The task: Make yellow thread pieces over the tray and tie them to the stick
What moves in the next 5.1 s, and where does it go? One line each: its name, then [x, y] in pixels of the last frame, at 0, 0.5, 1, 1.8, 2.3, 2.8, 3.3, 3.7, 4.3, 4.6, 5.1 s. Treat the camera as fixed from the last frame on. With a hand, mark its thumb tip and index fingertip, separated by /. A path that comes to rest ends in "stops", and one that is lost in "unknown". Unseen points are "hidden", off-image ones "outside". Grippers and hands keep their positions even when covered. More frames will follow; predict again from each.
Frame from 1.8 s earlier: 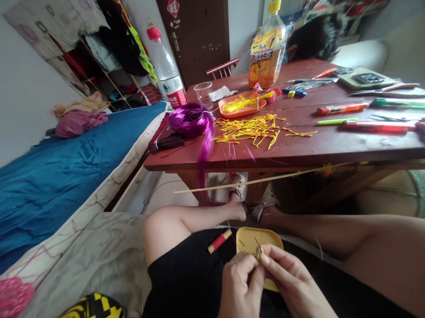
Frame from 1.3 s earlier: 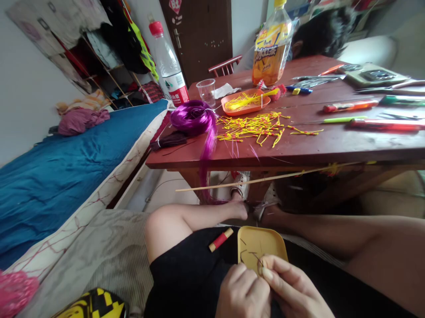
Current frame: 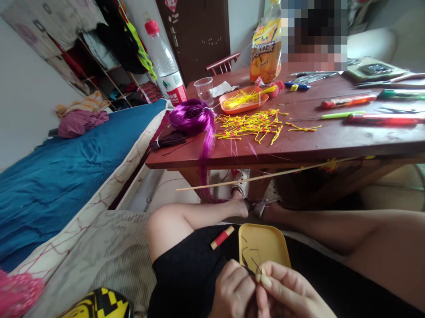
thin wire stem with yellow stamen: [258, 271] [257, 259] [257, 257] [255, 260] [257, 259] [253, 266] [250, 265] [249, 274] [250, 275] [251, 272] [254, 277]
left hand: [257, 292]/[260, 300] [260, 268]/[261, 285] [260, 263]/[260, 283] [257, 266]/[255, 288] [252, 271]/[255, 292] [253, 273]/[253, 271] [245, 256]/[247, 272] [250, 259]/[248, 273] [250, 262]/[248, 276] [247, 262]/[246, 272] [251, 273]/[254, 293]
right hand: [260, 275]/[262, 287] [259, 260]/[263, 275] [257, 262]/[254, 267] [257, 261]/[258, 277] [258, 266]/[256, 271] [257, 268]/[258, 275] [252, 271]/[253, 278] [249, 278]/[251, 286] [251, 282]/[250, 290] [254, 280]/[254, 290] [259, 282]/[258, 285]

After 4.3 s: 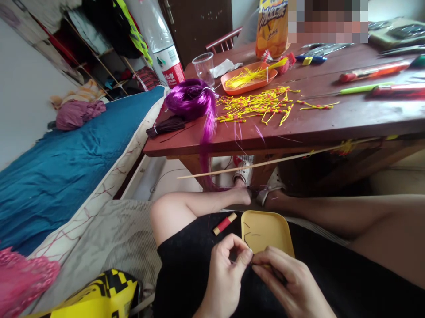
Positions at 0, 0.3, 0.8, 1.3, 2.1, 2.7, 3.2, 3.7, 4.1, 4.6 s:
left hand: [253, 247]/[250, 260] [249, 246]/[248, 256] [253, 257]/[256, 275] [254, 255]/[255, 275] [258, 252]/[256, 265] [256, 248]/[256, 263] [255, 247]/[256, 262] [255, 251]/[254, 270] stops
right hand: [253, 266]/[252, 273] [257, 263]/[256, 272] [261, 265]/[260, 268] [259, 262]/[259, 269] [262, 266]/[259, 273] [260, 266]/[258, 271] [260, 266]/[262, 276] [261, 261]/[263, 271] [264, 258]/[267, 275] [263, 262]/[263, 273]

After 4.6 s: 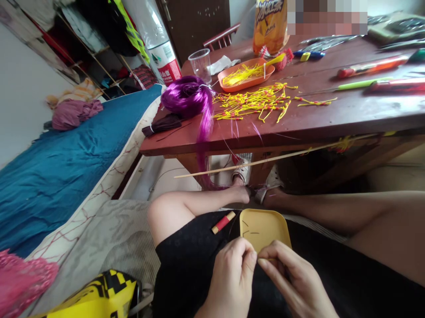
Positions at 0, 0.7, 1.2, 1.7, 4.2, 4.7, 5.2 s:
thin wire stem with yellow stamen: [258, 257] [258, 258] [258, 259] [261, 258] [265, 230] [263, 230] [260, 229]
left hand: [253, 249]/[255, 267] [257, 247]/[254, 271] [255, 248]/[257, 267] [261, 256]/[254, 274] [258, 236]/[256, 249] unknown
right hand: [261, 260]/[261, 271] [262, 264]/[263, 270] [260, 265]/[260, 273] [263, 261]/[264, 269] [356, 68]/[346, 80] [341, 89]/[329, 99] unknown

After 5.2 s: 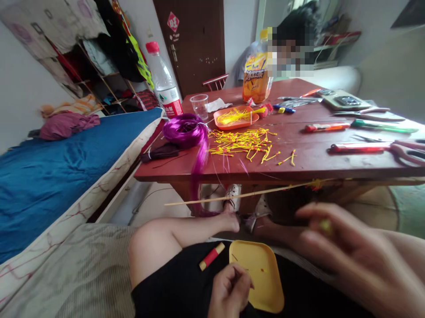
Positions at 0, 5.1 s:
left hand: [248, 274]/[246, 291] outside

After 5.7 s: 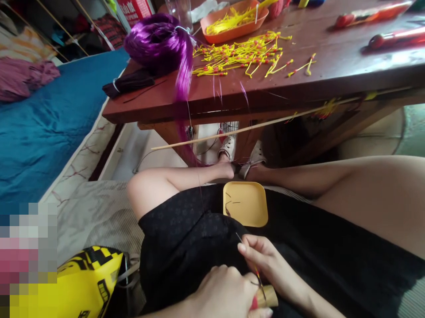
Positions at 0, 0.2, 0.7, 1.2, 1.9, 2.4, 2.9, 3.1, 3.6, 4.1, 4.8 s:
wooden spool of red thread: [256, 299] [258, 304] [244, 281] hidden hidden [253, 314] [265, 275] [256, 273] [229, 268] [263, 303] outside
thin wire stem with yellow stamen: [252, 263] [252, 261] [261, 254] hidden hidden [275, 284] hidden hidden hidden hidden [264, 312]
lime-green handled needle tool: hidden hidden hidden [265, 255] [277, 296] outside outside [276, 293] [297, 310] hidden hidden
left hand: [270, 316]/[248, 293] outside/[248, 299] [274, 293]/[250, 276] [258, 261]/[253, 268] [269, 306]/[260, 305] outside/[258, 303] [277, 300]/[269, 283] outside/[264, 315] [237, 271]/[232, 285] [257, 315]/outside outside
right hand: [238, 242]/[255, 260] [237, 241]/[254, 259] [259, 229]/[264, 248] [244, 256]/[262, 272] [249, 298]/[275, 316] [269, 252]/[278, 272] outside [257, 291]/[281, 314] [271, 317]/outside unknown

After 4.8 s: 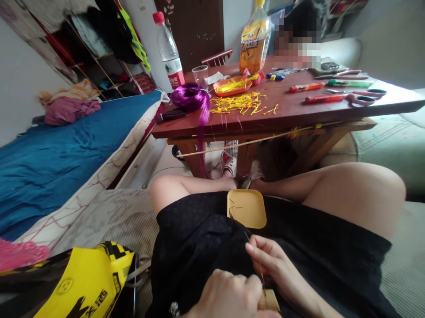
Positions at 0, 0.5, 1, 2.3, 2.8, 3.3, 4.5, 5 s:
wooden spool of red thread: [263, 302] [259, 267] [217, 200] [216, 204] stops
thin wire stem with yellow stamen: [259, 263] [261, 222] [263, 190] [230, 183] [233, 184] [241, 189] [241, 194] [243, 203]
pink-handled scissors: [355, 96] [355, 96] [355, 96] [355, 96] [309, 136] [261, 178] [259, 218] [254, 218]
left hand: outside/[251, 298] [281, 291]/[256, 259] [222, 199]/[219, 195] [229, 177]/[226, 191] [234, 180]/[230, 191] [237, 182]/[235, 195] [241, 191]/[238, 198] [243, 203]/[241, 206]
right hand: [246, 243]/[259, 260] [269, 217]/[276, 235] [270, 179]/[270, 190] unknown

